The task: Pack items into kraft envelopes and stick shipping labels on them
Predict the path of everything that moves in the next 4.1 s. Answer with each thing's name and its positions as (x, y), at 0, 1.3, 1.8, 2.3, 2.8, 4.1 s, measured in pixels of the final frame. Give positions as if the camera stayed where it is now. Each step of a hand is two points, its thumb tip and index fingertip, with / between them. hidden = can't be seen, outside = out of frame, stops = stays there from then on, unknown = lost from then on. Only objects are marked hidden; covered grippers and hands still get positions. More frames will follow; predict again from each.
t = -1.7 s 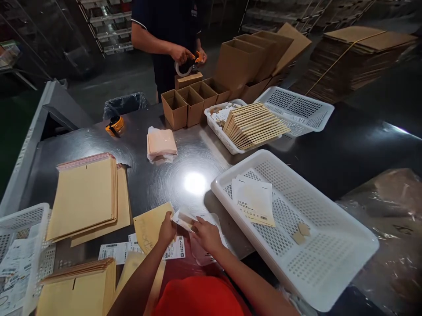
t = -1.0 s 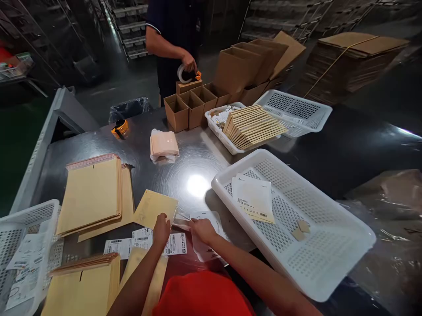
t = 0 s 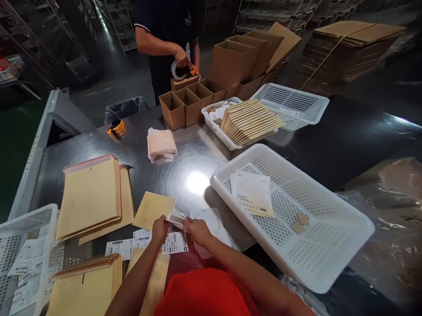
small kraft padded envelope: (154, 212) (184, 261) (196, 269) (187, 273) (154, 282) (143, 289)
left hand: (165, 220)/(166, 223) (182, 245)/(189, 246) (205, 271)/(204, 272) (177, 293)/(189, 289) (97, 293)/(108, 287) (128, 289)/(124, 281)
right hand: (190, 228)/(186, 226) (202, 253)/(195, 223) (199, 264)/(208, 272) (189, 301)/(182, 291) (174, 293)/(172, 257) (190, 269)/(190, 264)

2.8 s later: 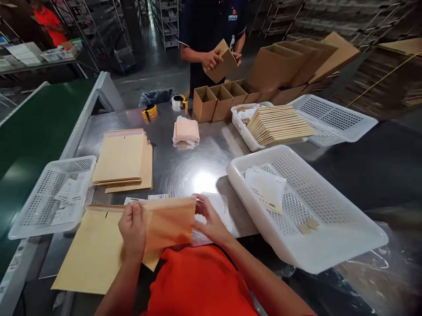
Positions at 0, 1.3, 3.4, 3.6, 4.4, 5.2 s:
small kraft padded envelope: (167, 224) (153, 235) (202, 169) stops
pink translucent beauty bag: (187, 130) (187, 130) (201, 138) (185, 179) (167, 194) (194, 234)
left hand: (138, 202)/(143, 204) (144, 226)/(141, 222) (175, 174)/(169, 170) (175, 167)/(168, 166) (174, 211)/(152, 200) (194, 223)/(192, 221)
right hand: (191, 219)/(191, 202) (196, 228)/(197, 226) (223, 118)/(221, 119) (206, 173)/(207, 172) (189, 195)/(188, 183) (197, 228)/(198, 231)

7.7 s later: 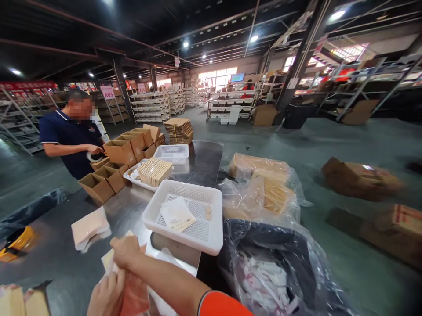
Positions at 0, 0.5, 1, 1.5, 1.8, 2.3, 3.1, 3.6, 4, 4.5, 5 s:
pink translucent beauty bag: (131, 288) (130, 295) (121, 312) (98, 315) outside outside outside (130, 313) outside (142, 313) outside
right hand: (118, 257)/(116, 250) (114, 250)/(118, 247) (110, 263)/(104, 262) (92, 289)/(96, 288) (94, 292)/(92, 295) (87, 307)/(94, 304) (103, 306)/(111, 302) (113, 269)/(108, 269) (109, 293)/(110, 302) (103, 286)/(110, 297) outside/(128, 309)

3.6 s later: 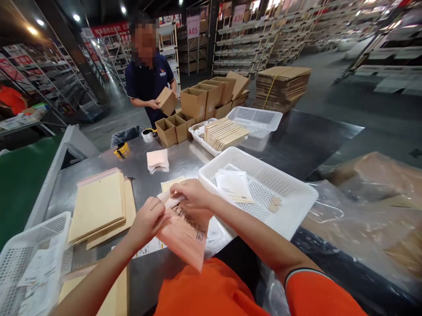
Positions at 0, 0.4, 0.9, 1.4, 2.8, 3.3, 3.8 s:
pink translucent beauty bag: (185, 230) (163, 222) (196, 238) (185, 253) (175, 241) (166, 261) (185, 229)
left hand: (171, 212)/(165, 218) (155, 211)/(153, 220) (174, 219)/(175, 212) (182, 212)/(175, 224) (144, 204)/(147, 220) (147, 183)/(143, 201) (153, 199)/(155, 202)
right hand: (177, 196)/(174, 194) (175, 209)/(174, 215) (173, 203)/(175, 212) (175, 227)/(185, 227) (194, 219)/(195, 222) (186, 269)/(166, 240) (196, 217)/(189, 202)

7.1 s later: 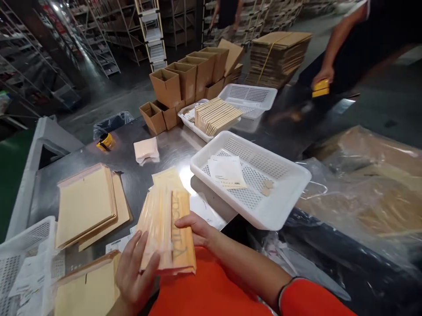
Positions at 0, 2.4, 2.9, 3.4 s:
pink translucent beauty bag: (166, 230) (169, 213) (140, 199) (140, 200)
left hand: (150, 258)/(160, 254) (162, 224)/(164, 222) (142, 204)/(145, 203) (147, 216)/(149, 217)
right hand: (178, 226)/(164, 220) (165, 191)/(157, 190) (142, 203)/(136, 201) (198, 214)/(193, 206)

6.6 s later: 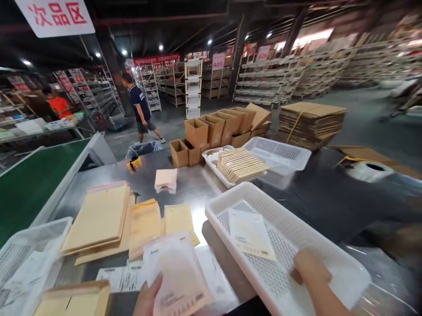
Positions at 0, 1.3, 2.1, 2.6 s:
white printed flat pouch: (177, 275) (172, 266) (194, 267) (187, 270)
small tan square piece: hidden (168, 276) (193, 274) (185, 276)
left hand: (163, 268)/(162, 260) (172, 273)/(179, 279) (142, 240)/(141, 240) (120, 260)/(116, 266)
right hand: (301, 256)/(295, 260) (170, 297)/(177, 278) (192, 291)/(195, 284) (185, 295)/(189, 281)

